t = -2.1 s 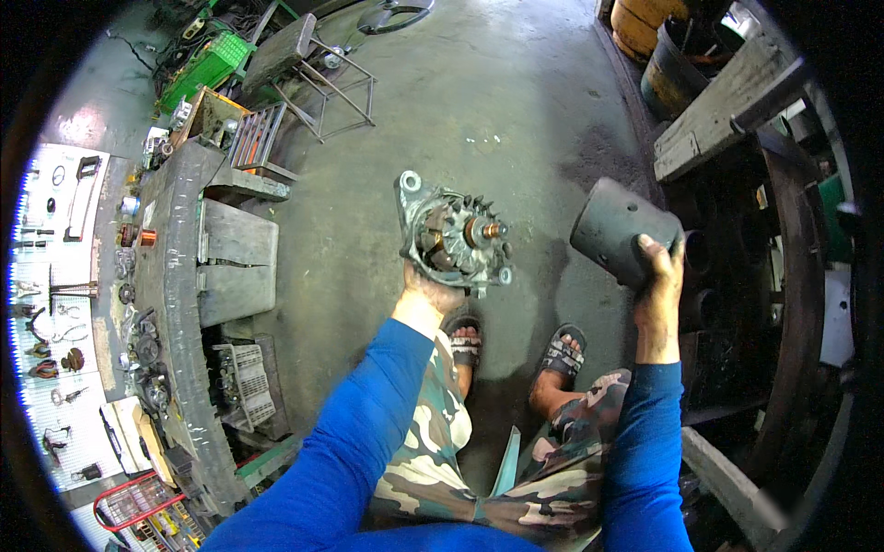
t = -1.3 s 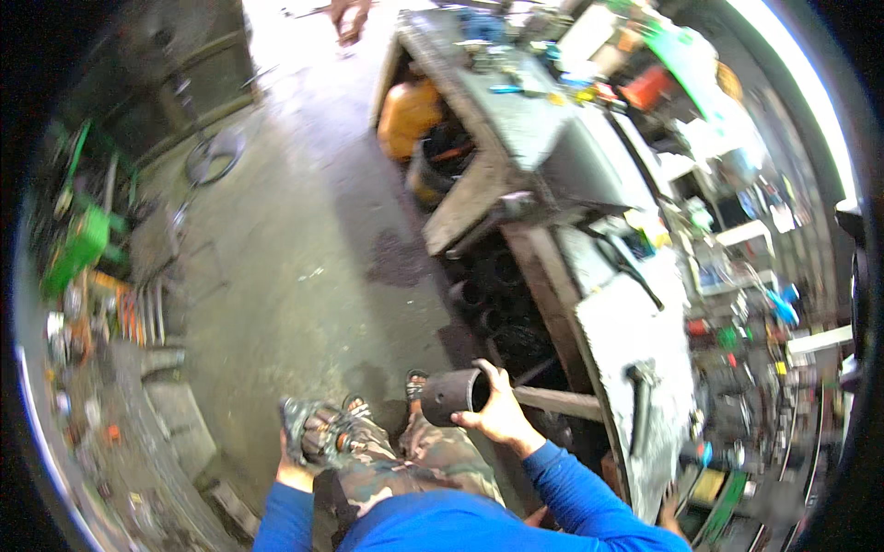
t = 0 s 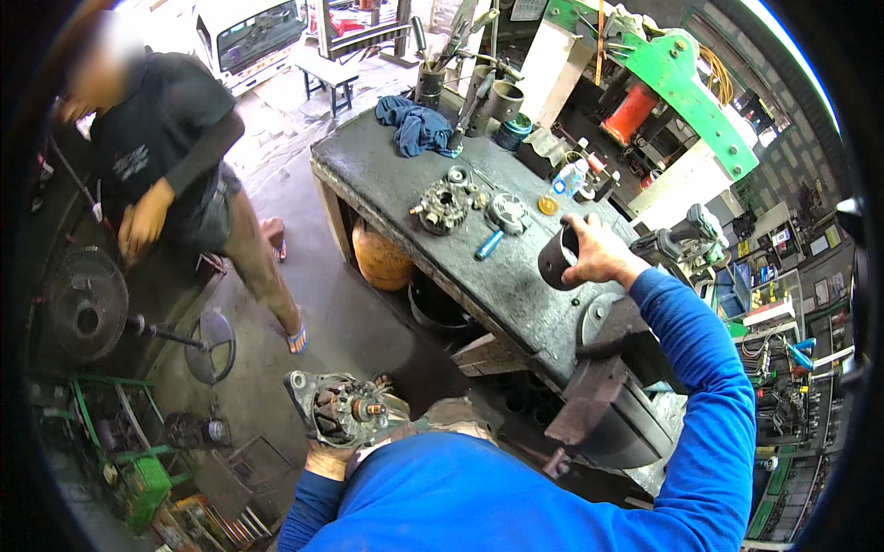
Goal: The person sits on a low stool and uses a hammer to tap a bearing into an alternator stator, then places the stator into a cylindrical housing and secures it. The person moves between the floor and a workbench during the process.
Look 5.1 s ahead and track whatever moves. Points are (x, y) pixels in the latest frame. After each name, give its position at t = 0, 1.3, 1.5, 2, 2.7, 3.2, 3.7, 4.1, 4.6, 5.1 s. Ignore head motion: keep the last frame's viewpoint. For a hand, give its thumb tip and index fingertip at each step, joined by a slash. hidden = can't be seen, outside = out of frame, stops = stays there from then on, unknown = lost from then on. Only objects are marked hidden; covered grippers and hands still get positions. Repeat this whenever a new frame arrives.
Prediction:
alternator housing with rotor: (345, 408) (207, 154) (218, 131) (262, 66) (378, 20) (457, 24) (526, 45) (571, 73) (591, 91) (603, 108)
left hand: (360, 410)/(361, 387) (202, 149)/(223, 140) (211, 125)/(231, 120) (259, 63)/(274, 62) (379, 16)/(390, 20) (458, 20)/(467, 29) (528, 45)/(532, 55) (571, 73)/(572, 83) (598, 95)/(596, 100) (609, 111)/(609, 116)
right hand: (571, 279)/(566, 218) (296, 153)/(305, 142) (296, 144)/(307, 137) (329, 85)/(342, 83) (349, 136)/(342, 147) (462, 99)/(466, 110) (458, 105)/(453, 112) (523, 115)/(519, 124) (544, 122)/(539, 127) (547, 125)/(543, 131)

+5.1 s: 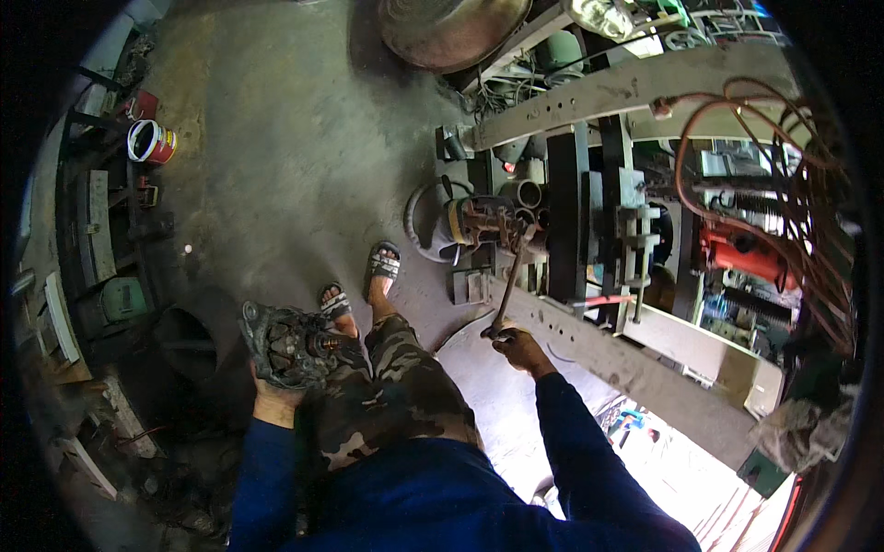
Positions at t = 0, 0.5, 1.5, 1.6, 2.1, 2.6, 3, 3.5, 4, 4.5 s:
alternator housing with rotor: (291, 346) (355, 262) (373, 219) (367, 224) (371, 209) (363, 215) (352, 223) (356, 219) (349, 218) (372, 208)
rusty steel pipe with yellow mark: hidden hidden (543, 210) (543, 210) (543, 210) (543, 210) (546, 213) (546, 229) (544, 220) (530, 195)
left hand: (258, 329)/(287, 312) (325, 239)/(359, 230) (352, 201)/(383, 206) (349, 208)/(378, 213) (375, 202)/(387, 210) (359, 203)/(378, 211) (347, 210)/(366, 217) (346, 202)/(367, 208) (343, 201)/(367, 207) (358, 195)/(381, 196)
right hand: (492, 344)/(493, 336) (505, 263)/(511, 258) (516, 223)/(516, 227) (525, 227)/(525, 233) (506, 285)/(509, 289) (530, 245)/(549, 245) (541, 229)/(560, 239) (542, 238)/(545, 243) (544, 232)/(567, 234) (529, 211)/(546, 206)

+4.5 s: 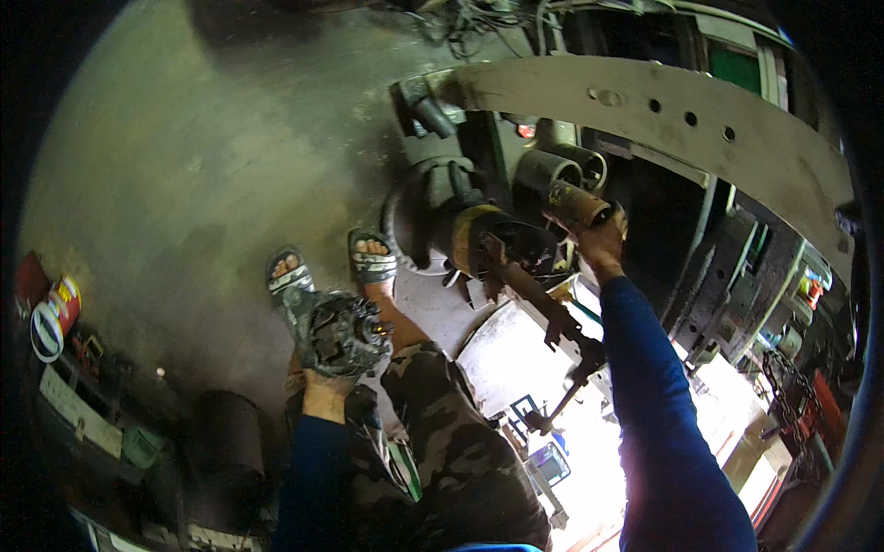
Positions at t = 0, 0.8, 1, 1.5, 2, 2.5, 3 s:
alternator housing with rotor: (338, 334) (346, 332) (337, 336) (340, 329) (335, 322) (331, 316) (340, 326)
rusty steel pipe with yellow mark: (577, 208) (400, 319) (420, 311) (526, 151) (535, 146) stops
left hand: (306, 317)/(341, 301) (305, 325)/(336, 304) (311, 320)/(337, 304) (306, 315)/(334, 298) (302, 304)/(333, 288) (325, 295)/(352, 288) (308, 302)/(344, 291)
right hand: (571, 219)/(593, 202) (441, 345)/(438, 250) (457, 335)/(463, 241) (513, 165)/(558, 142) (504, 181)/(538, 147) (507, 193)/(523, 177) (398, 276)/(403, 267)

